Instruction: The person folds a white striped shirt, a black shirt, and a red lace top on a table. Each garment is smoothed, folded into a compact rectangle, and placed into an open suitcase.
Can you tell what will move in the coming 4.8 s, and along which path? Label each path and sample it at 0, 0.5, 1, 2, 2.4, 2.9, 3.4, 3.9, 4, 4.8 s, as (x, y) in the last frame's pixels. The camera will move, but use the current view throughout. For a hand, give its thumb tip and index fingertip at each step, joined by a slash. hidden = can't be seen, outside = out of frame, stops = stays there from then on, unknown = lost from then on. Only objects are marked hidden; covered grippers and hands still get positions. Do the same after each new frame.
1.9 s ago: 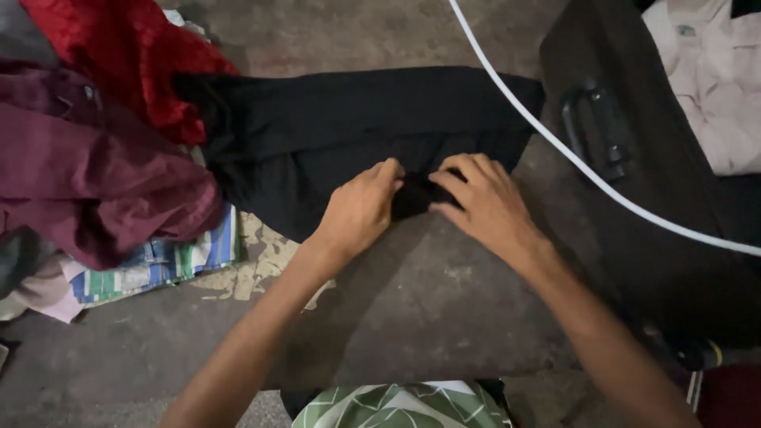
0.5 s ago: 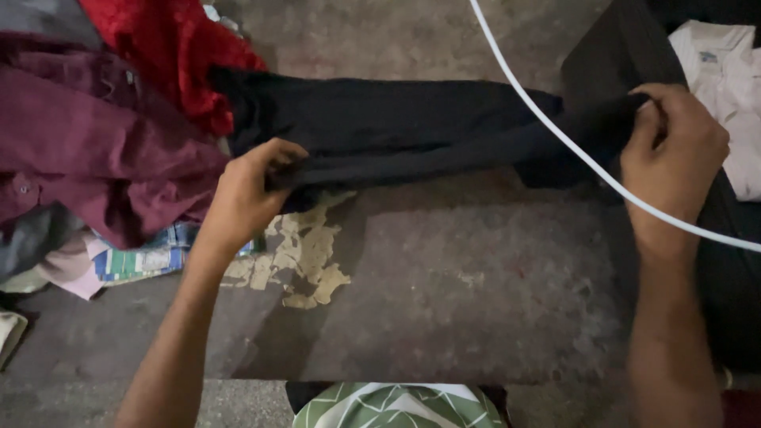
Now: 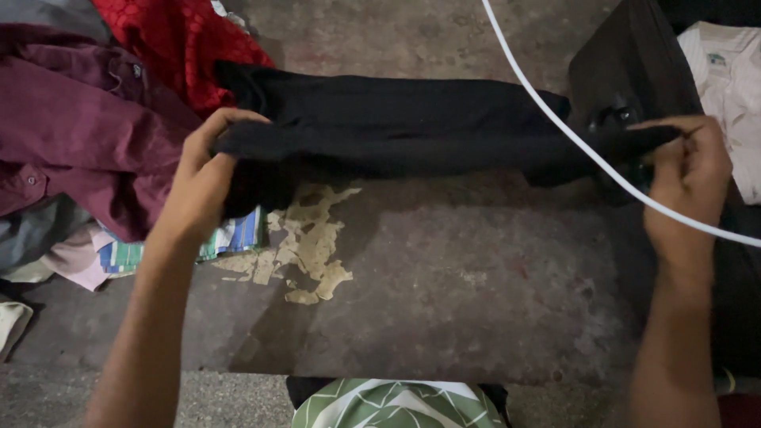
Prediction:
black shirt: (398, 131) (394, 166) (395, 145) (395, 136) (393, 126) (389, 128) (396, 130) (395, 127) (388, 125) (388, 121)
left hand: (237, 164)/(262, 133) (251, 257)/(278, 233) (262, 192)/(278, 167) (259, 87)/(259, 82) (265, 46)/(263, 40) (261, 145)/(273, 138) (254, 128)/(262, 119) (248, 36)/(256, 33) (248, 24)/(255, 14) (335, 181)/(324, 123)
right hand: (665, 140)/(652, 140) (556, 232)/(551, 210) (513, 219)/(515, 209) (560, 103)/(558, 101) (542, 82)/(540, 81) (533, 146)/(530, 139) (552, 138)/(549, 133) (543, 76)/(543, 70) (532, 73)/(534, 65) (522, 168)/(552, 128)

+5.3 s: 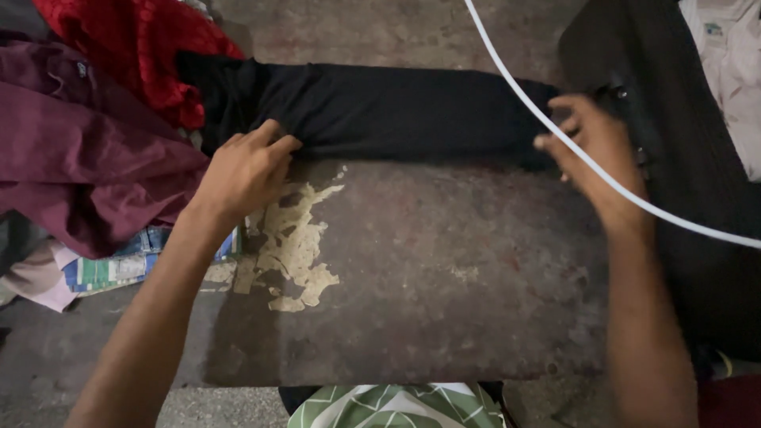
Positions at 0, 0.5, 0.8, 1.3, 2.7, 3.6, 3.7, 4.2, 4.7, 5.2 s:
black shirt: (380, 113) (373, 116) (371, 110) (378, 132) (361, 131) (331, 135) (328, 131) (320, 126) (348, 139) (338, 134)
left hand: (287, 165)/(296, 147) (273, 138)/(276, 128) (273, 118)/(276, 112) (310, 145)/(291, 143) (456, 143)/(441, 117) (414, 92)/(410, 119) (414, 90)/(401, 113) (411, 90)/(388, 105) (356, 90)/(326, 55) (440, 193)/(447, 163)
right hand: (544, 145)/(555, 112) (478, 184)/(484, 156) (488, 161)/(498, 134) (516, 153)/(517, 142) (472, 90)/(469, 70) (446, 146)/(455, 130) (444, 145)/(450, 138) (407, 151)/(420, 137) (420, 115)/(439, 99) (458, 116)/(467, 115)

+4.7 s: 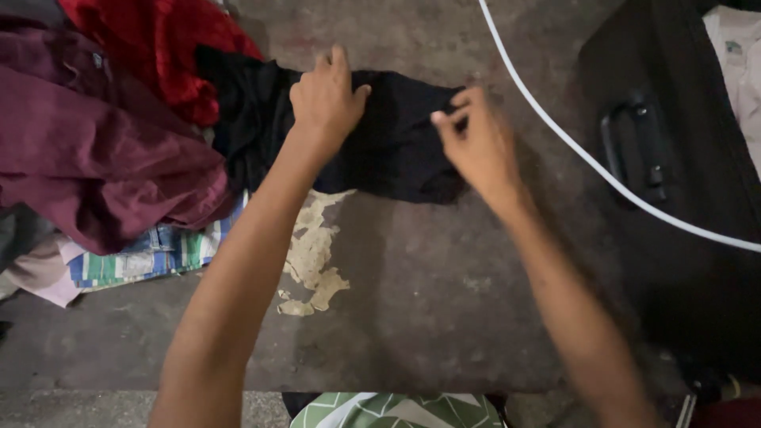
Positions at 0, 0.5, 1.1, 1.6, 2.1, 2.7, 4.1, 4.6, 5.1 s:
black shirt: (357, 140) (347, 134) (356, 135) (387, 134) (379, 131) (334, 152) (397, 122) (403, 122) (423, 138)
left hand: (368, 90)/(338, 52) (450, 202)/(459, 171) (461, 204)/(480, 187) (485, 131)/(478, 104) (458, 108)/(448, 77) outside/(327, 34) (328, 166)/(367, 132) (337, 167)/(357, 138) (363, 68)/(354, 49)
right hand: (433, 120)/(453, 105) (469, 122)/(479, 122) (475, 99)/(492, 89) (514, 102)/(539, 68) (501, 133)/(542, 75) (314, 108)/(333, 1) (430, 190)/(409, 158) (437, 175)/(422, 153) (475, 71)/(473, 63)

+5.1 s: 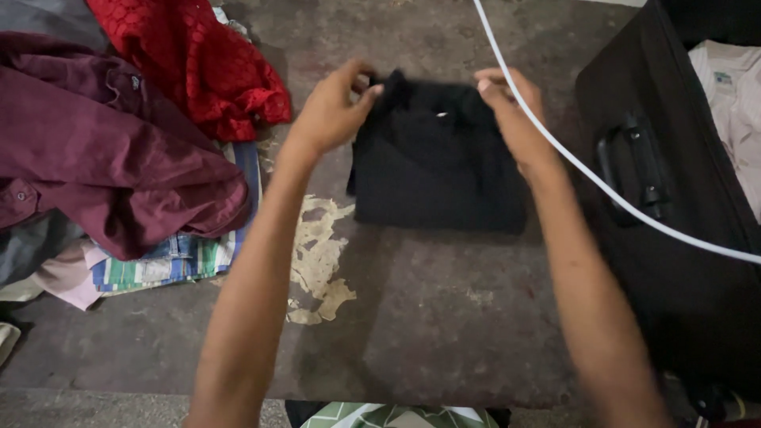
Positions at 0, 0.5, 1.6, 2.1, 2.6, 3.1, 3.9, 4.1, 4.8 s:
black shirt: (434, 155) (425, 170) (434, 165) (435, 168) (437, 167) (439, 172) (428, 174) (438, 183) (748, 76)
left hand: (380, 91)/(371, 74) (378, 130)/(369, 116) (399, 126)/(398, 117) (396, 123)/(392, 111) (436, 138)/(432, 113) (415, 133)/(393, 97) (386, 148)/(358, 135) (390, 146)/(394, 155) (643, 25)/outside
right hand: (482, 94)/(480, 87) (470, 137)/(479, 130) (478, 125)/(485, 123) (475, 128)/(480, 124) (462, 134)/(467, 120) (466, 139)/(489, 111) (468, 149)/(479, 130) (474, 138)/(486, 119) outside

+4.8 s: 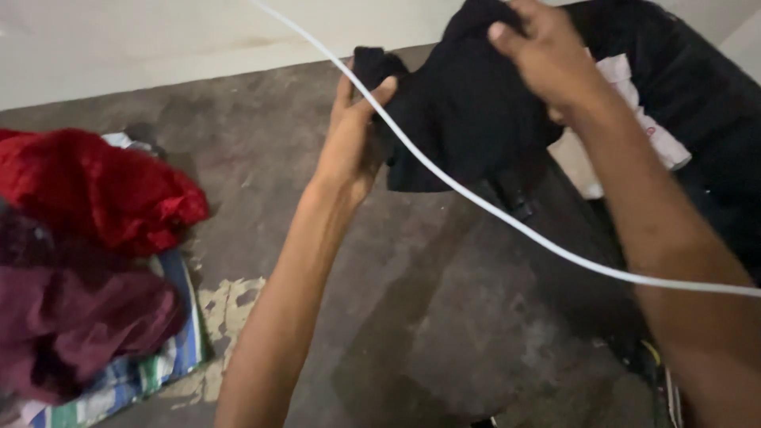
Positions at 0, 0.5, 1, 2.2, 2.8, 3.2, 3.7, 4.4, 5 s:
black shirt: (464, 107) (635, 66) (566, 120) (548, 123) (541, 126) stops
red lace top: (95, 193) (95, 193) (95, 193) (95, 193) (95, 193) (95, 193) (95, 193) (100, 195) (333, 167)
left hand: (393, 86)/(363, 53) (583, 59)/(571, 8) (526, 100)/(529, 97) (531, 78)/(512, 87) (535, 92)/(526, 54) (442, 121)/(427, 68) (253, 215)/(230, 172) (174, 191)/(175, 182) (276, 191)/(272, 185)
right hand: (493, 33)/(488, 12) (681, 3)/outside (570, 82)/(566, 69) (506, 171)/(511, 120) (540, 103)/(550, 65) (443, 108)/(442, 59) (263, 217)/(246, 173) (172, 236)/(153, 183) (340, 111)/(343, 112)

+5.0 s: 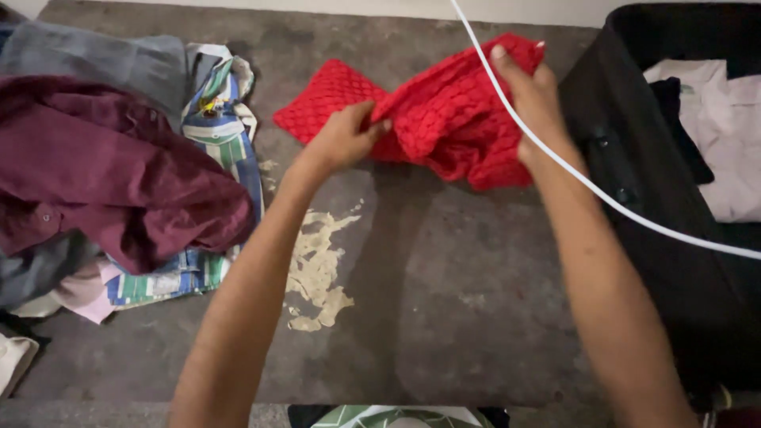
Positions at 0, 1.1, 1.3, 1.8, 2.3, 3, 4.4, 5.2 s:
red lace top: (440, 119) (436, 213) (441, 225) (402, 227) (417, 143) (432, 173) (421, 161) (408, 199)
left hand: (393, 125)/(386, 120) (417, 203)/(392, 201) (418, 158)/(403, 151) (354, 139)/(336, 109) (334, 174)/(311, 135) (421, 177)/(412, 153) (327, 90)/(309, 49) (395, 206)/(380, 186)
right hand: (495, 53)/(490, 57) (458, 150)/(470, 108) (419, 172)/(429, 146) (423, 243)/(428, 159) (407, 209)/(411, 149) (466, 178)/(454, 164) (507, 86)/(518, 53) (451, 159)/(467, 115)

